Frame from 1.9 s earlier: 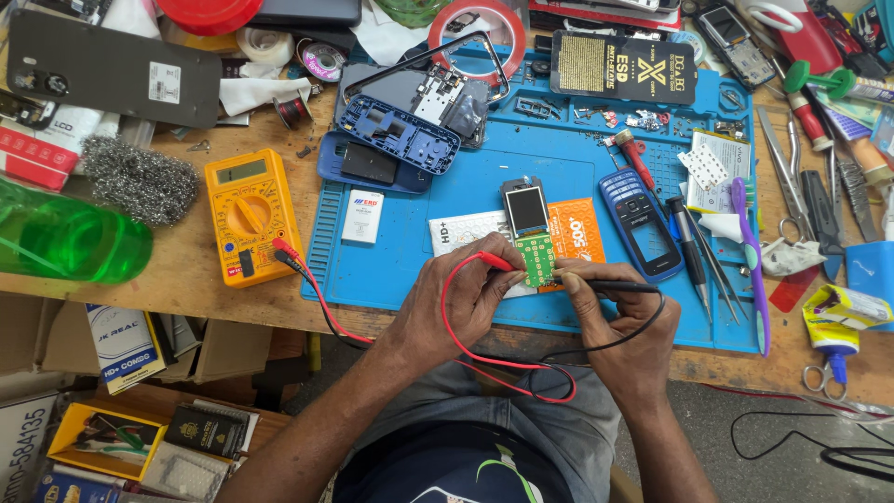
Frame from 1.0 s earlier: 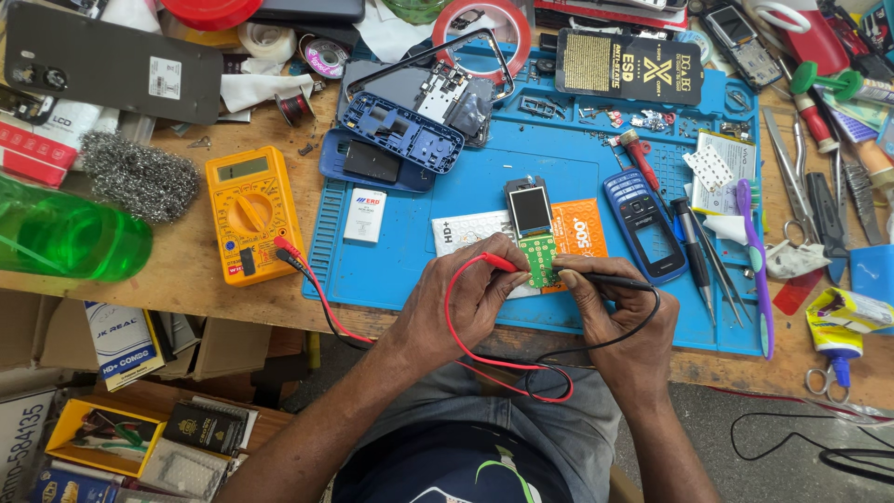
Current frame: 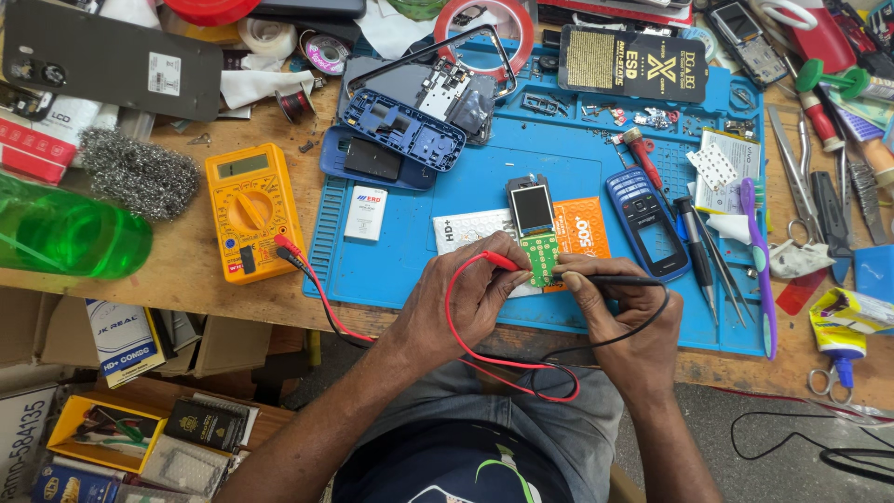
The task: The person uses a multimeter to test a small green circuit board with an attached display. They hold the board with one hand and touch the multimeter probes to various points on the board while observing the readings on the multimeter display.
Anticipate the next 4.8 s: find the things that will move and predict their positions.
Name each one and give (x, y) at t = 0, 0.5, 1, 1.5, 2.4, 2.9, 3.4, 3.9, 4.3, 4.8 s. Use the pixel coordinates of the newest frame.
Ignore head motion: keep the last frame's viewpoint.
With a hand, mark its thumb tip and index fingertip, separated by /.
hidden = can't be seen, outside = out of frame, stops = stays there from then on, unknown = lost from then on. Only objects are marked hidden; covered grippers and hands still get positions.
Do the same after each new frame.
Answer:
black multimeter probe: (615, 279) (616, 277) (613, 278) (610, 259) (616, 268) (617, 274) stops
right hand: (572, 275)/(572, 265) (571, 273)/(574, 262) (570, 274)/(573, 262) (574, 252)/(572, 253) (573, 263)/(574, 252) (572, 268)/(573, 258) stops

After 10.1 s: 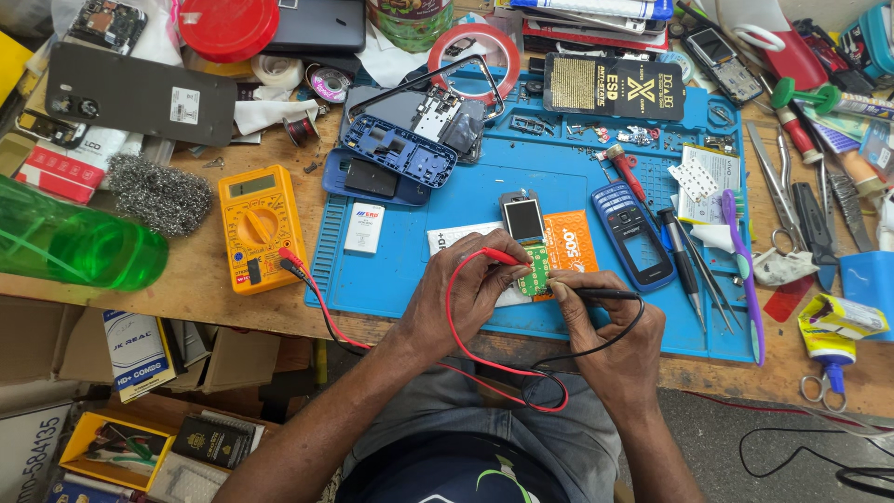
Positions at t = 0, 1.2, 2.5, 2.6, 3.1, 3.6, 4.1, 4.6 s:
red multimeter probe: (500, 257) (487, 257) (523, 260) (525, 261) (526, 258) (525, 257) (523, 257) (498, 262)
left hand: (528, 272)/(522, 260) (514, 271)/(507, 262) (540, 269)/(532, 259) (540, 268)/(533, 259) (546, 269)/(532, 260) (542, 270)/(533, 258) (543, 268)/(531, 258) (523, 274)/(517, 265)

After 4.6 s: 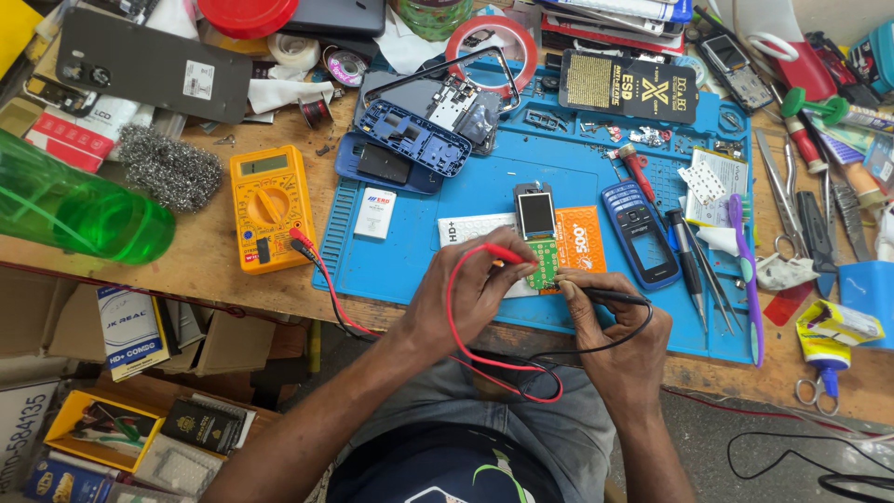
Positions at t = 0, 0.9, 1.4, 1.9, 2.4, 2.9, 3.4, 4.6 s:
red multimeter probe: (507, 254) (498, 276) (498, 277) (499, 276) (500, 281) (501, 279) stops
left hand: (532, 268)/(526, 259) (519, 287)/(520, 275) (521, 288)/(521, 276) (522, 289)/(520, 276) (525, 291)/(523, 276) (526, 289)/(523, 277) (525, 288)/(523, 276) (522, 283)/(519, 268)
right hand: (564, 285)/(568, 274) (562, 287)/(567, 275) (562, 286)/(566, 277) (585, 283)/(587, 279) (579, 283)/(582, 276) stops

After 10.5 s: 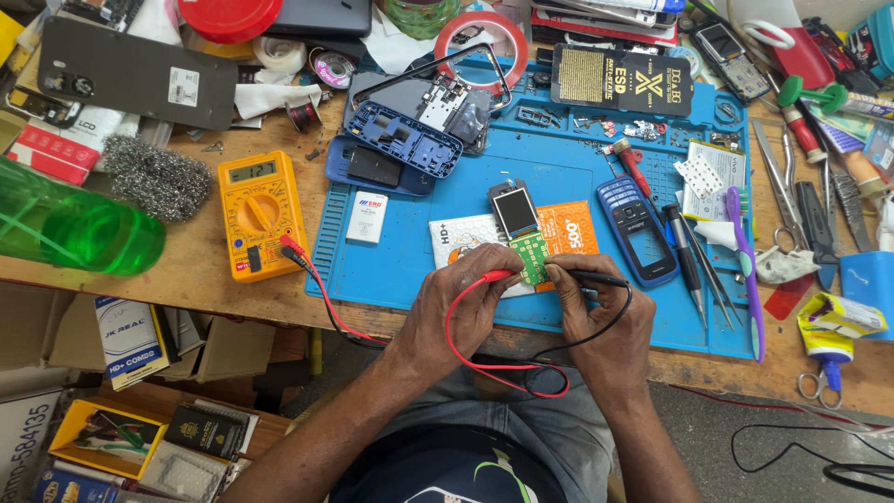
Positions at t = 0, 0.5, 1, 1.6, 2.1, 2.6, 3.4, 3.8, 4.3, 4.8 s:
black multimeter probe: (590, 275) (607, 271) (606, 270) (594, 276) (607, 273) (597, 274) (592, 267) (582, 272) stops

